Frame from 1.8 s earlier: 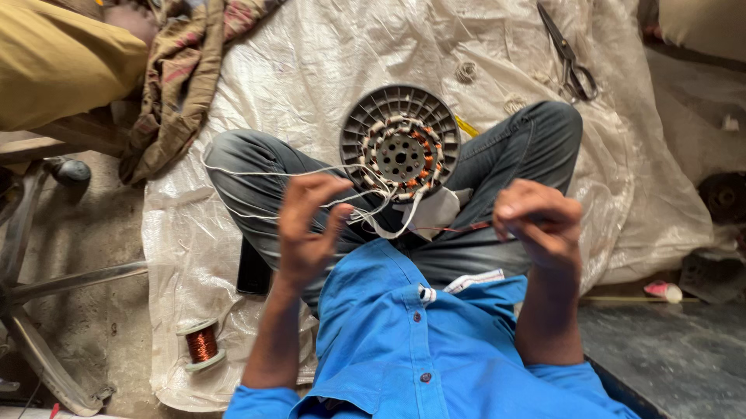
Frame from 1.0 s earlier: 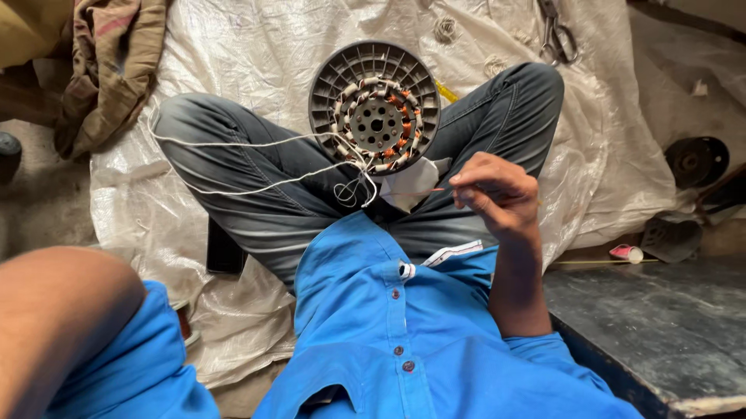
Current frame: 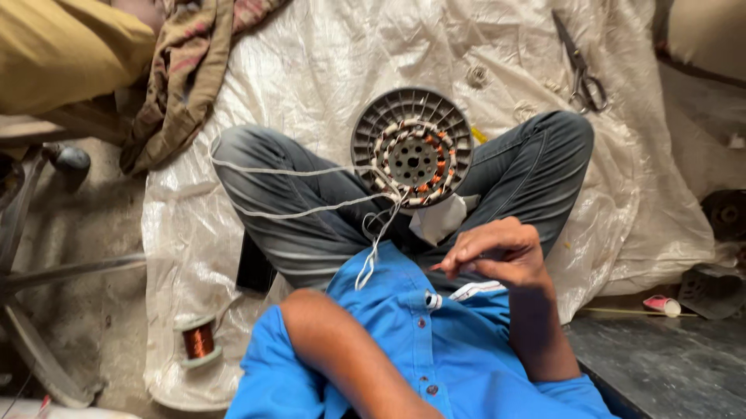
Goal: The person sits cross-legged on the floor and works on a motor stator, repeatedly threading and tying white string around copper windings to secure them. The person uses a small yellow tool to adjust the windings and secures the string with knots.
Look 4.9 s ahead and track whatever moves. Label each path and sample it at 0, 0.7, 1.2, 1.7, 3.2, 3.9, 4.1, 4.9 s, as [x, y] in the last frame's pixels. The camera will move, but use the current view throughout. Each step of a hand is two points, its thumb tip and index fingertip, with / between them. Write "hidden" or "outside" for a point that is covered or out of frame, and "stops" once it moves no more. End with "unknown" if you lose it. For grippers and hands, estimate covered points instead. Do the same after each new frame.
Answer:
thin copper wire needle: [437, 268] [446, 238] [451, 243] [419, 233] [426, 180] [423, 167] [420, 169] [415, 170]
left hand: [494, 393]/[518, 350] outside/[511, 416] [421, 411]/[441, 373] [408, 235]/[406, 230] [394, 206]/[394, 190] [319, 208]/[329, 195] [385, 195]/[388, 181] [408, 206]/[411, 195]
right hand: [472, 267]/[465, 256] [484, 239]/[479, 230] [466, 234]/[468, 219] [429, 230]/[428, 218] [435, 171]/[435, 166] [423, 160]/[423, 152] [423, 163]/[423, 151] [419, 169]/[418, 157]

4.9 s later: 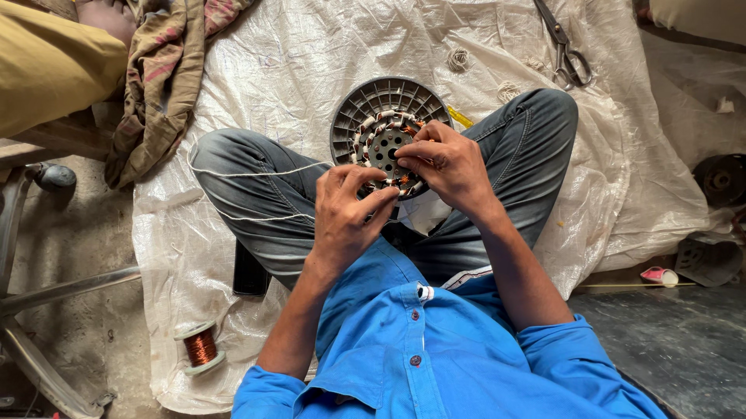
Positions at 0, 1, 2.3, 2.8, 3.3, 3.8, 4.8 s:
long white string: [266, 175] [366, 254] [334, 194] [308, 263] [479, 185] [345, 224] [440, 199]
thin copper wire needle: [394, 165] [401, 241] [374, 215] stops
left hand: [392, 202]/[394, 190] [401, 295]/[405, 291] [158, 221]/[188, 208] outside [373, 196]/[358, 184] [529, 389]/[542, 371] [658, 337]/[673, 319]
right hand: [401, 163]/[399, 150] [413, 233]/[397, 222] [486, 171]/[487, 165] [505, 167]/[506, 161] [670, 137]/[697, 137] [444, 184]/[450, 172] [441, 210]/[448, 200]

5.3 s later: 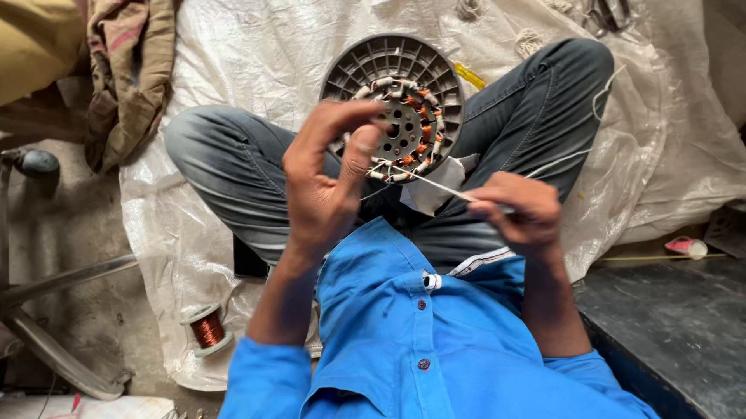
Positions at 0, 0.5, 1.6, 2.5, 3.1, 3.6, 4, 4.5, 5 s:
motor stator with copper windings: [394, 130] [394, 122] [402, 121] stops
long white string: [443, 189] [485, 147] [446, 172] [518, 117] [399, 131] [402, 123] [393, 122] [396, 144] [405, 151]
left hand: [375, 133]/[377, 112] [382, 179]/[371, 164] [347, 191]/[362, 163] [380, 171]/[399, 160] [358, 111]/[357, 102] [410, 170]/[397, 145] [410, 172]/[394, 148] [406, 174]/[395, 150] [407, 173]/[400, 156]
right hand: [478, 207]/[475, 196] [584, 131]/[605, 109] [468, 187]/[468, 181] [404, 187]/[400, 171] [418, 176]/[425, 169] [420, 153]/[427, 148] [409, 150]/[414, 140] [413, 172]/[419, 166] [430, 179]/[434, 171]

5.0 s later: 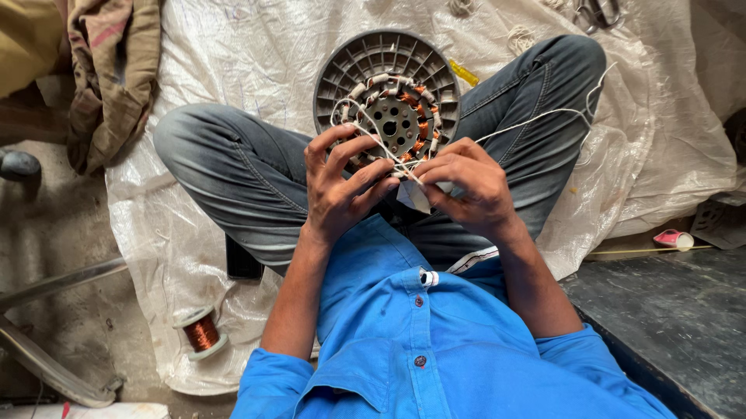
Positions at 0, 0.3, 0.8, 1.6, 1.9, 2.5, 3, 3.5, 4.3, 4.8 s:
motor stator with copper windings: [389, 127] [389, 128] [388, 123] [387, 127] [390, 128] [390, 127] [396, 125] [392, 131] [380, 116] [378, 117]
long white string: [394, 159] [390, 154] [374, 125] [371, 121] [423, 161] [554, 136] [432, 163] [412, 183] [466, 141] [454, 158]
left hand: [397, 182]/[389, 164] [397, 181]/[387, 162] [398, 180]/[384, 158] [400, 188]/[388, 154] [399, 186]/[390, 156] [401, 184]/[392, 156] [407, 185]/[392, 159] [396, 189]/[386, 159] [381, 172]/[375, 145] [386, 176]/[375, 147]
right hand: [420, 187]/[424, 180] [415, 175]/[418, 169] [392, 126]/[396, 117] [407, 142]/[421, 111] [432, 175]/[446, 136] [735, 110]/[719, 119] [425, 181]/[453, 131] [425, 199]/[424, 193] [468, 167]/[487, 138] [457, 148]/[480, 130]

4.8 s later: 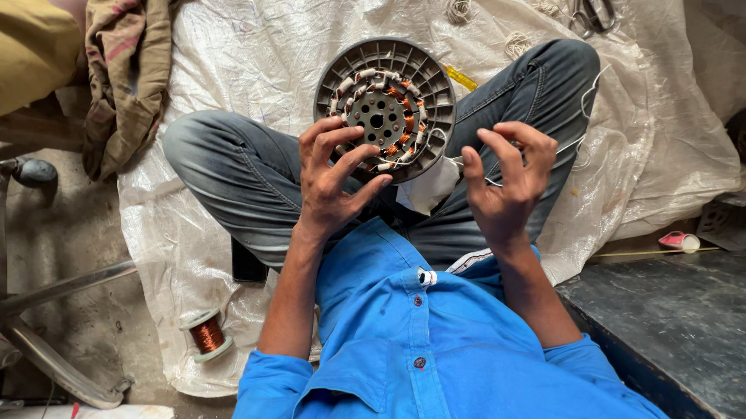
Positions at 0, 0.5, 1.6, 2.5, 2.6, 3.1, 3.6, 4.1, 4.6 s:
motor stator with copper windings: [377, 121] [384, 129] [382, 133] [381, 136] [381, 147] stops
long white string: [452, 159] [530, 167] [527, 171] [391, 206] [397, 212] [467, 203] [528, 196] [359, 178] [337, 223]
left hand: [387, 179]/[375, 150] [390, 188]/[382, 159] [384, 191]/[378, 163] [373, 193]/[372, 165] [376, 199]/[372, 170] [394, 246]/[390, 215] [404, 305]/[404, 226] [171, 253]/[174, 245] [328, 301]/[330, 284]
right hand: [454, 150]/[477, 132] [409, 178]/[419, 172] [405, 187]/[416, 179] [407, 234]/[401, 234] [412, 233]/[406, 230] [569, 188]/[552, 194] [413, 273]/[404, 263] [578, 80]/[580, 81] [399, 230]/[395, 217]

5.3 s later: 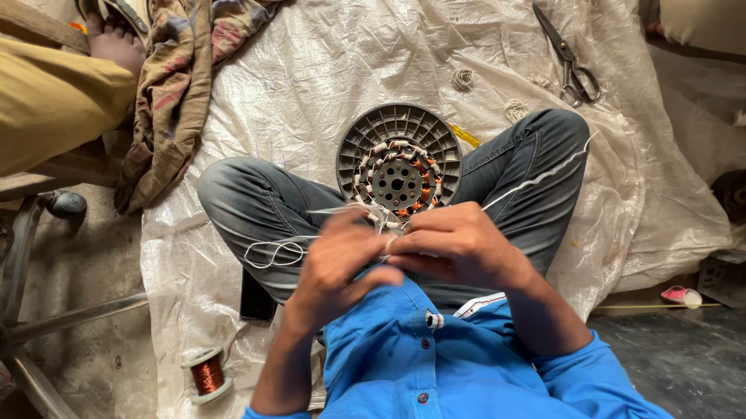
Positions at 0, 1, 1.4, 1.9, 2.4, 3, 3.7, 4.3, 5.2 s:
long white string: [297, 244] [285, 231] [292, 233] [292, 252] [287, 249] [297, 243] stops
thin copper wire needle: [390, 242] [409, 241] [403, 236] [429, 208] [408, 250] [405, 232] [412, 204] [405, 205] [399, 200]
left hand: [396, 286]/[387, 245] [281, 299]/[256, 268] [372, 254]/[372, 252] [450, 340]/[434, 315] [386, 280]/[381, 241] [397, 236]/[393, 233] [393, 228]/[374, 221] [384, 224]/[378, 218] [375, 214]/[373, 204]
right hand: [401, 261]/[398, 249] [429, 243]/[425, 231] [434, 228]/[426, 215] [439, 207]/[445, 199] [426, 255]/[429, 251] [417, 239]/[419, 225] [423, 199]/[429, 197] [419, 199]/[423, 199] [404, 186]/[411, 182]

